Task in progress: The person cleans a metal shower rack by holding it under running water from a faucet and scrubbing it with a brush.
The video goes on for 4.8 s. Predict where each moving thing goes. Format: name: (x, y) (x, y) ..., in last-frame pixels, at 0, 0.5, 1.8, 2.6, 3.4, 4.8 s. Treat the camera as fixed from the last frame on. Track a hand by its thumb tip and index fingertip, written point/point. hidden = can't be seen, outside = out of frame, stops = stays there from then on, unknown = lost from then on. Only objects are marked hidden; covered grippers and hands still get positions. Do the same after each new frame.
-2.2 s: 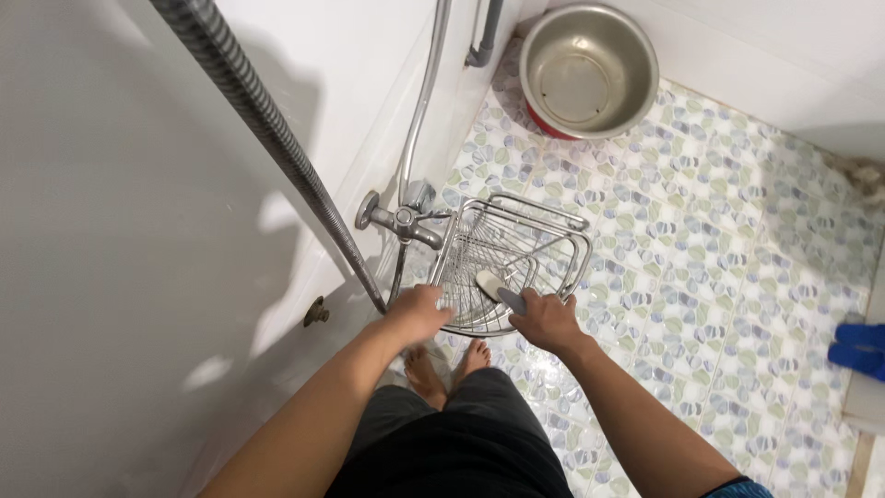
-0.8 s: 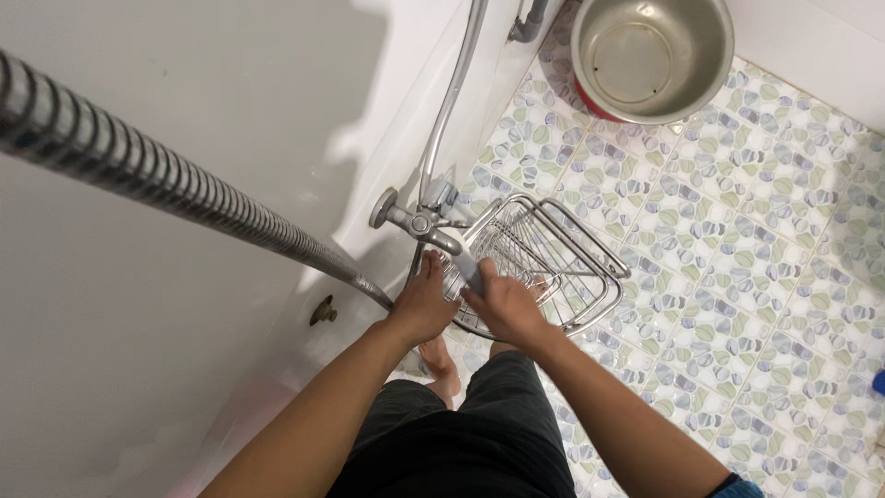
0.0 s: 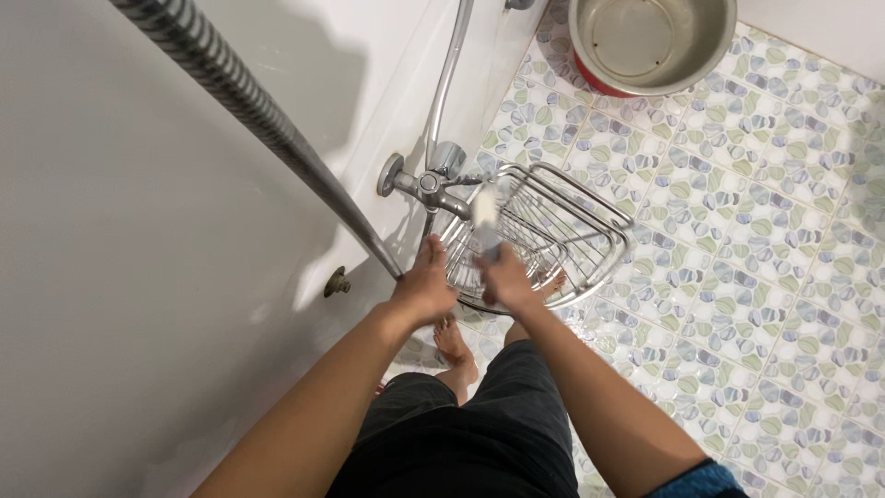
metal wire corner shower rack: (534, 239) (522, 244) (512, 254) (514, 256) stops
white scrub brush with gray handle: (487, 227) (492, 217) (520, 283) (486, 265) (477, 284) (492, 236)
left hand: (453, 290)/(432, 233) (446, 309)/(424, 246) (452, 286)/(432, 244) (464, 287)/(447, 241) (449, 290)/(445, 239) (465, 289)/(447, 241)
right hand: (476, 253)/(490, 256) (491, 246)/(511, 232) (542, 303)/(543, 289) (487, 291)/(506, 279) (482, 288)/(494, 304) (494, 246)/(501, 247)

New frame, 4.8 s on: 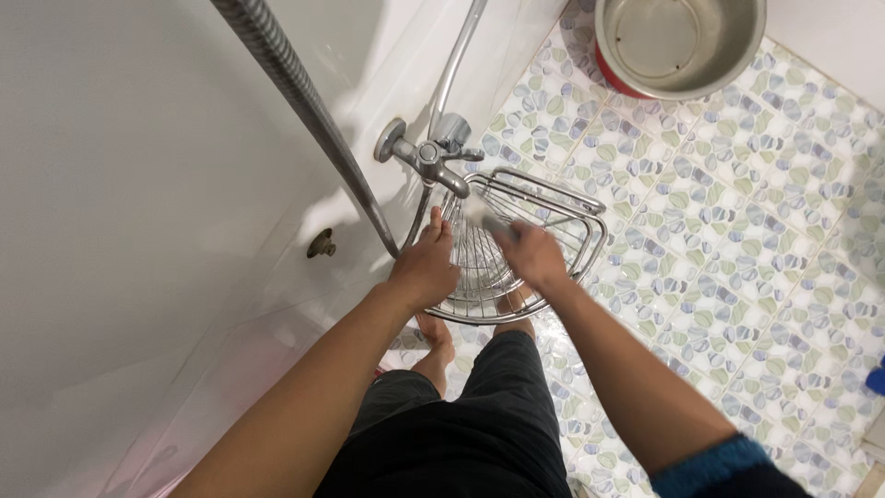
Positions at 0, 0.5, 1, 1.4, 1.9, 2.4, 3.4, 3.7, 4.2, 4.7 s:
metal wire corner shower rack: (514, 246) (513, 248) (511, 241) (508, 245) (500, 258) (498, 251) (510, 236) (516, 229) stops
white scrub brush with gray handle: (489, 221) (479, 272) (489, 264) (531, 298) (562, 314) (619, 309) (558, 258) (551, 247) (543, 233) (535, 239)
left hand: (456, 271)/(443, 222) (453, 263)/(442, 219) (446, 263)/(436, 215) (434, 266)/(431, 254) (446, 272)/(421, 240) (455, 270)/(424, 231) (451, 232)/(454, 209) (451, 223)/(466, 194) (455, 204)/(470, 183) (447, 225)/(448, 215)
right hand: (490, 232)/(496, 234) (489, 282)/(498, 286) (493, 268)/(510, 280) (540, 314)/(541, 324) (573, 332)/(562, 336) (617, 336)/(624, 342) (553, 296)/(556, 299) (546, 281)/(546, 283) (537, 259)/(539, 266) (531, 263)/(547, 256)

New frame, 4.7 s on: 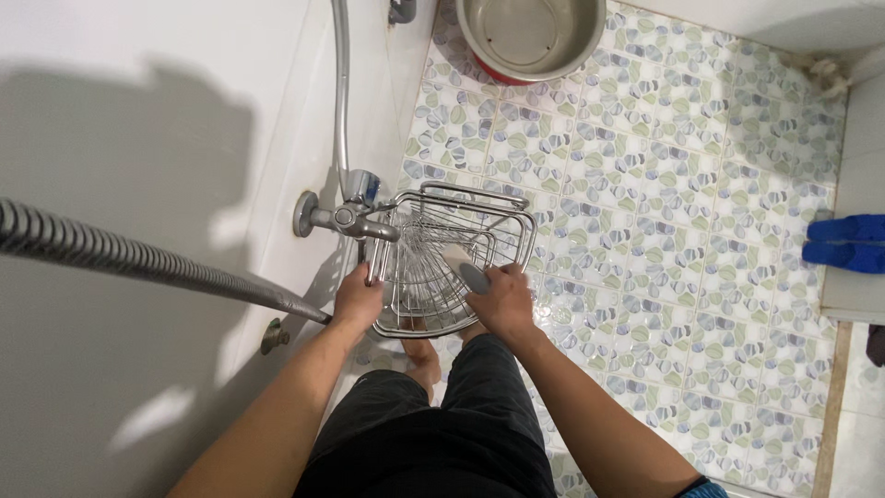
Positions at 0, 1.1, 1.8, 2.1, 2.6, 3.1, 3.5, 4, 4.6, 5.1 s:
white scrub brush with gray handle: (466, 270) (502, 247) (487, 260) (432, 250) (415, 239) (418, 261) (424, 274) (426, 272) (422, 250) (419, 274)
left hand: (379, 282)/(379, 271) (406, 280)/(379, 262) (398, 273)/(376, 248) (393, 286)/(382, 255) (392, 292)/(385, 265) (386, 296)/(380, 265) (385, 296)/(378, 267) (387, 298)/(379, 267) (390, 302)/(382, 290) (400, 307)/(386, 297)
right hand: (468, 295)/(483, 281) (511, 277)/(513, 260) (493, 287)/(505, 268) (445, 274)/(455, 258) (417, 254)/(428, 262) (424, 284)/(438, 284) (431, 299)/(441, 280) (432, 298)/(443, 283) (430, 276)/(439, 257) (426, 306)/(435, 277)

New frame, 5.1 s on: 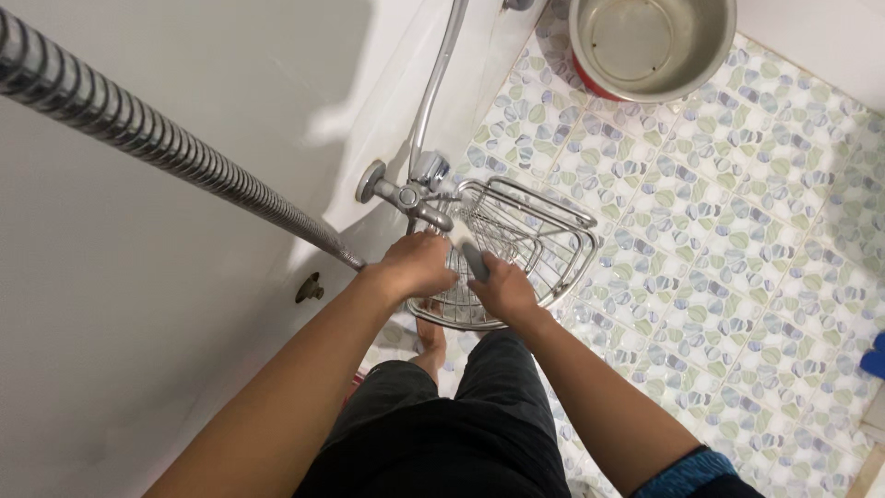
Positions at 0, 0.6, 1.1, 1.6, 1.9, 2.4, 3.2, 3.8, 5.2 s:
metal wire corner shower rack: (506, 253) (501, 252) (485, 269) (495, 271) (492, 275) (502, 268) (501, 252) (508, 253) (528, 244)
white scrub brush with gray handle: (469, 250) (486, 267) (512, 266) (549, 268) (553, 264) (563, 253) (564, 268) (564, 261) (577, 260)
left hand: (449, 276)/(436, 263) (449, 291)/(445, 253) (440, 285)/(427, 246) (451, 303)/(414, 268) (451, 329)/(399, 305) (477, 317)/(439, 301) (454, 277)/(422, 256) (446, 277)/(412, 248) (463, 242)/(453, 207)
right hand: (469, 283)/(483, 258) (501, 294)/(505, 277) (534, 287)/(535, 265) (579, 284)/(568, 256) (579, 278)/(571, 250) (585, 273)/(586, 250) (574, 296)/(584, 281) (573, 291)/(589, 267) (577, 286)/(596, 274)

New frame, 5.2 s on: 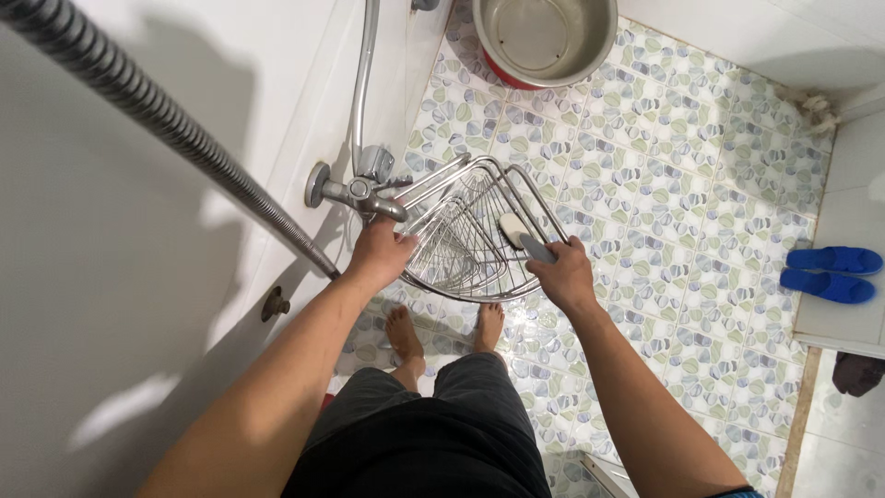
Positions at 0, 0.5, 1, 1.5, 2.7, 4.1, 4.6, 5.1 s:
metal wire corner shower rack: (477, 231) (479, 232) (464, 240) (450, 248) (469, 261) (476, 246) (475, 245) (469, 244)
white scrub brush with gray handle: (526, 239) (531, 229) (505, 203) (482, 205) (430, 269) (432, 248) (454, 255) (469, 268)
left hand: (415, 238)/(400, 207) (410, 243)/(393, 208) (403, 272)/(388, 250) (395, 291)/(380, 267) (401, 295)/(404, 252) (407, 293)/(410, 239) (410, 271)/(404, 230) (419, 265)/(395, 220)
right hand: (529, 264)/(545, 250) (535, 255)/(551, 239) (517, 230)/(530, 206) (500, 229)/(506, 202) (429, 293)/(447, 280) (433, 271)/(453, 268) (453, 282)/(469, 276) (473, 294)/(489, 282)

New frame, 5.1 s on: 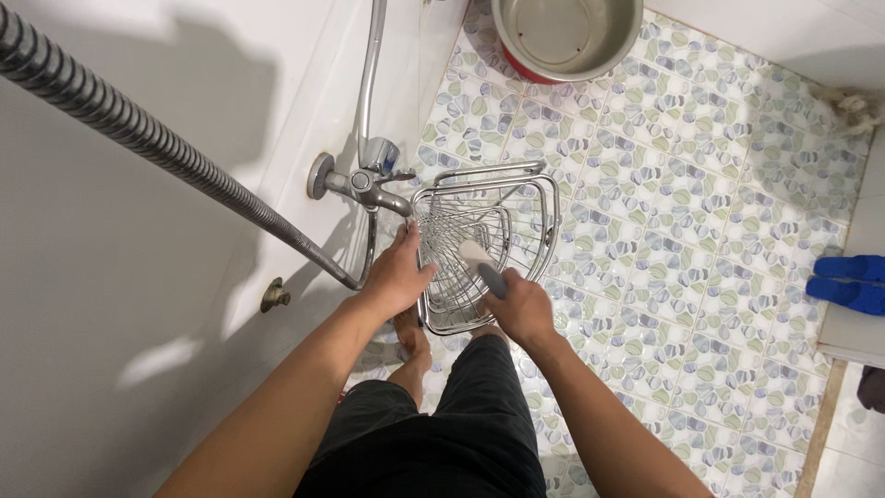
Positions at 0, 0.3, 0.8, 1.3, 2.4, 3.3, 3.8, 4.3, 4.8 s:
metal wire corner shower rack: (484, 246) (482, 249) (482, 247) (479, 233) (499, 222) (477, 248) (480, 252) (477, 251) (468, 259)
white scrub brush with gray handle: (484, 270) (510, 281) (508, 268) (519, 225) (513, 213) (508, 228) (461, 193) (440, 205) (435, 234)
left hand: (433, 267)/(410, 221) (434, 246)/(410, 220) (431, 251)/(413, 236) (448, 282)/(431, 277) (451, 244)/(437, 221) (429, 243)/(420, 230) (425, 272)/(420, 235) (409, 285)/(414, 246) (393, 304)/(401, 256)
right hand: (488, 297)/(504, 284) (511, 307)/(525, 299) (507, 300)/(509, 291) (524, 257)/(531, 246) (527, 241)/(534, 220) (522, 260)/(532, 249) (460, 222)/(480, 217) (436, 212)/(458, 212) (434, 245)/(459, 244)

